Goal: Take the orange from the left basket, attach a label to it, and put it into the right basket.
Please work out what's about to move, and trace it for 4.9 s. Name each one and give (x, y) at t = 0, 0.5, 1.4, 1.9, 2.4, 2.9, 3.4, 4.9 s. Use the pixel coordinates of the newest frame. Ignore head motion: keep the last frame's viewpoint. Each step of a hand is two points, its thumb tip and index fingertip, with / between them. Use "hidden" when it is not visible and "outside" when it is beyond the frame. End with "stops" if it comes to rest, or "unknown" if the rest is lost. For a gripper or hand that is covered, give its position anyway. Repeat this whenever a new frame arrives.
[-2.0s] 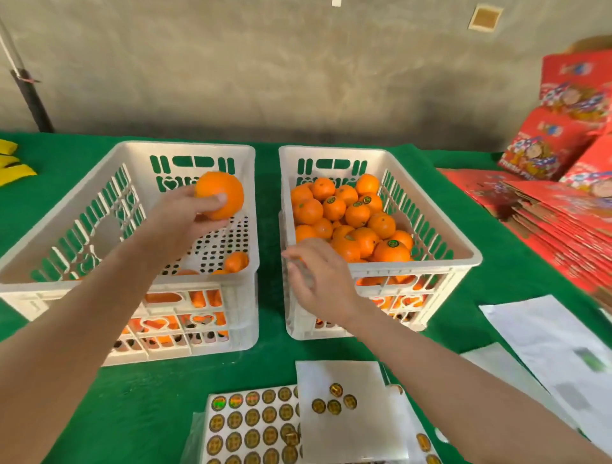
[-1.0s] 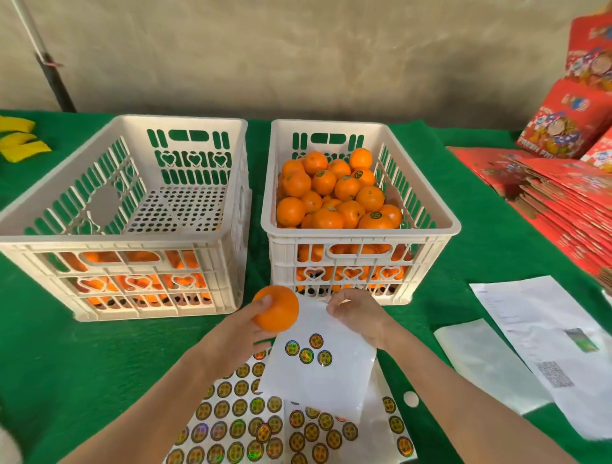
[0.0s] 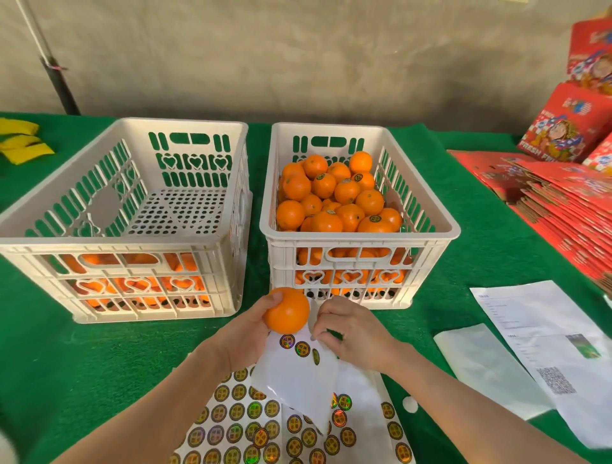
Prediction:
orange: (286, 310) (292, 294) (290, 257) (289, 259) (337, 171) (316, 203) stops
small white sticker backing sheet: (298, 371) (317, 360) (317, 360) (317, 360) (317, 360) (317, 360) (316, 372) (317, 386)
round holographic label: (316, 315) (321, 284) (304, 263) (298, 267) (349, 164) (306, 203) stops
round holographic label: (287, 341) (287, 341) (287, 341) (287, 341) (287, 341) (287, 341) (287, 341) (305, 345)
left hand: (285, 294)/(291, 297) (307, 324)/(302, 275) (289, 235)/(302, 229) (286, 238)/(301, 233) (302, 193)/(309, 199) (302, 203)/(302, 214) (297, 202)/(302, 199) (298, 335)/(304, 341)
right hand: (316, 331)/(316, 334) (319, 288)/(321, 287) (306, 260)/(305, 266) (297, 264)/(317, 238) (314, 189)/(345, 148) (317, 205)/(325, 188) (310, 326)/(319, 319) (307, 334)/(305, 337)

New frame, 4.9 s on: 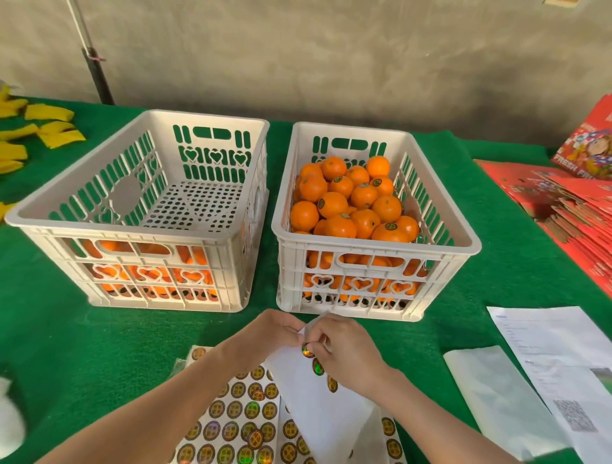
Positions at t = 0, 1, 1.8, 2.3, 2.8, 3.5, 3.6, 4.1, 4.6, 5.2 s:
orange: hidden hidden (152, 169) (223, 190) (268, 214) (369, 196) (366, 218) (367, 235) stops
small white sticker backing sheet: (318, 392) hidden hidden (312, 359) (312, 359) (312, 359) (312, 359) (312, 359) (323, 399) (321, 375)
round holographic label: (308, 350) hidden (209, 147) (237, 199) (282, 218) (381, 192) (375, 210) (366, 224) stops
round holographic label: (318, 366) (318, 366) (318, 366) (318, 366) (318, 366) (318, 366) (318, 366) (318, 366) (318, 366) (345, 362)
left hand: (302, 339)/(307, 345) (171, 226)/(163, 227) (156, 197)/(163, 155) (217, 180)/(240, 183) (270, 202)/(285, 204) (313, 207)/(321, 194) (317, 211)/(321, 200) (320, 212)/(321, 206) (304, 298)/(298, 276) (309, 334)/(315, 328)
right hand: (310, 339)/(309, 342) (182, 188)/(167, 148) (196, 166)/(206, 145) (238, 191)/(234, 197) (281, 212)/(286, 215) (354, 210)/(381, 175) (358, 234)/(377, 202) (315, 281)/(322, 292) (311, 338)/(325, 349) (326, 350)/(326, 339)

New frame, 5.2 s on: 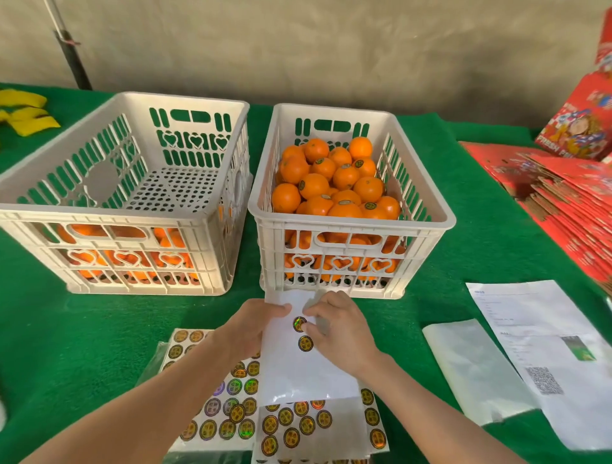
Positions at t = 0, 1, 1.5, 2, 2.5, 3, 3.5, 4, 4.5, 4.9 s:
orange: hidden hidden hidden (96, 214) (151, 158) (254, 205) (292, 230) (357, 165) (381, 190) (396, 207)
small white sticker backing sheet: (304, 352) (318, 336) (318, 336) (318, 336) (318, 336) (318, 336) (318, 336) (318, 336) (318, 336) (316, 359)
round holographic label: (300, 323) (196, 159) (152, 141) (114, 126) (80, 113) (206, 174) (283, 202) (367, 149) hidden hidden
left hand: (289, 312)/(296, 307) (204, 230)/(221, 221) unknown
right hand: (306, 327)/(306, 316) (247, 192)/(245, 181) (140, 185)/(127, 141) (147, 183)/(135, 149) (191, 152)/(183, 155) (266, 207)/(263, 211) (292, 232)/(308, 199) (344, 187)/(364, 143) (381, 184)/(383, 160) (308, 325)/(326, 310)

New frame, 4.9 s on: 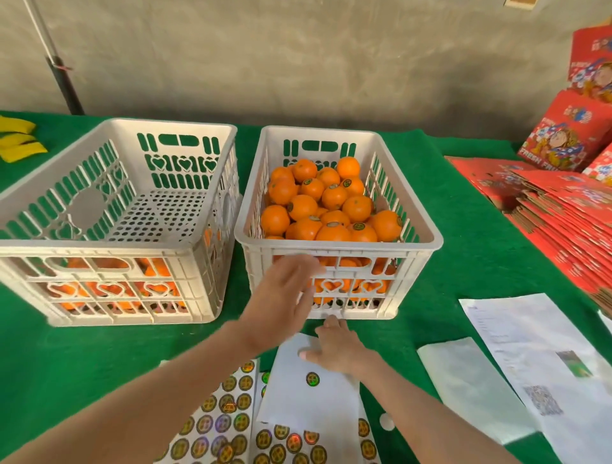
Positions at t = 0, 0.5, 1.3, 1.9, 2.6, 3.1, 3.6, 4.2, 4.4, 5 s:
orange: hidden hidden hidden hidden hidden hidden (156, 192) (149, 177) (188, 203) (249, 239)
small white sticker backing sheet: (311, 385) (324, 392) (289, 368) (288, 357) stops
round holographic label: (313, 379) (313, 379) (295, 364) (186, 178) hidden hidden hidden (190, 129) (249, 150) (266, 249)
left hand: (312, 285)/(317, 271) (302, 358)/(281, 324) (289, 352)/(298, 345) (145, 224)/(153, 224) unknown
right hand: (300, 351)/(319, 333) (322, 338)/(314, 320) (300, 357)/(301, 358) (180, 205)/(185, 181) (164, 183)/(164, 150) (164, 185)/(163, 153) (172, 182)/(174, 142) (146, 197)/(161, 125) (192, 224)/(229, 148) (263, 241)/(257, 251)

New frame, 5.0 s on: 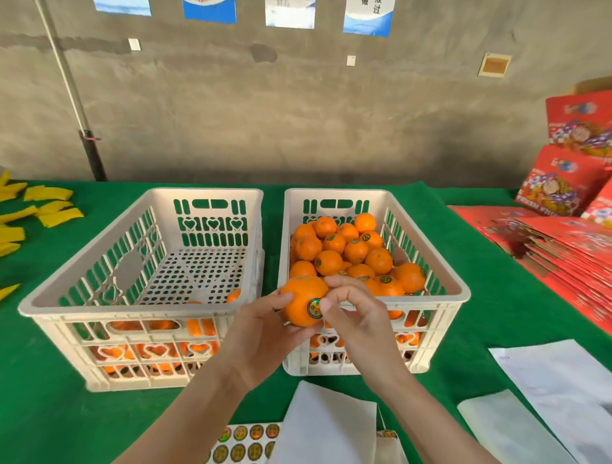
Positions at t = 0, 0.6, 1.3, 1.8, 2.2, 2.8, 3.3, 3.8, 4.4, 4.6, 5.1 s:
orange: (305, 300) (312, 307) (358, 247) (353, 249) stops
small white sticker backing sheet: (325, 426) (325, 426) (325, 426) (325, 426) (314, 445) (393, 422) (508, 450) (527, 456) stops
round holographic label: (316, 308) (324, 311) (366, 240) hidden hidden hidden hidden hidden hidden hidden hidden
round holographic label: hidden hidden hidden hidden hidden hidden hidden outside outside outside (354, 429)
left hand: (305, 296)/(316, 284) (311, 306)/(323, 288) (316, 269)/(320, 259) (324, 271)/(323, 272) (300, 398)/(289, 374) (371, 378)/(378, 364) (383, 408)/(392, 396) (350, 404)/(352, 393) (325, 445)/(326, 424) (320, 442)/(323, 422) (341, 429)/(345, 426)
right hand: (318, 302)/(318, 312) (321, 306)/(339, 277) (349, 258)/(368, 239) (329, 300)/(328, 308) (314, 412)/(331, 383) (399, 368)/(395, 347) (542, 422)/(532, 396) (390, 416)/(383, 404) (353, 417)/(352, 409) outside/(340, 443) (352, 421)/(355, 429)

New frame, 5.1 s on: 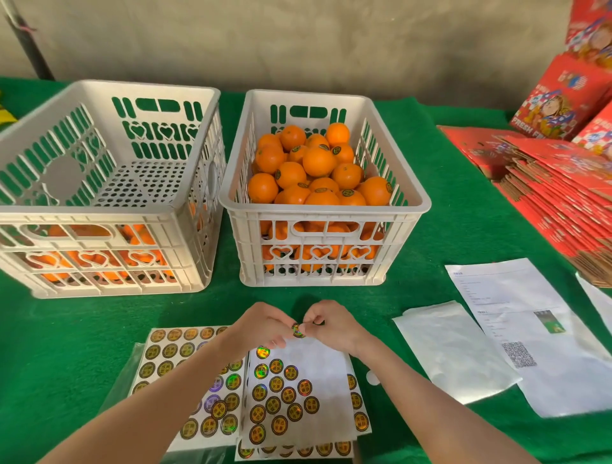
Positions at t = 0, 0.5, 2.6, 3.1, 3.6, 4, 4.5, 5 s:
orange: hidden hidden hidden hidden (188, 144) (237, 155) (244, 166) (244, 175)
round holographic label: (298, 330) (299, 318) (120, 118) (116, 80) (180, 90) (243, 148) (252, 165) (254, 172)
right hand: (298, 324)/(302, 331) (301, 317)/(303, 320) (143, 154)/(133, 121) (116, 142)/(129, 98) (188, 166)/(193, 100) (258, 161)/(260, 171) (262, 172)/(265, 179) (258, 175)/(271, 176)

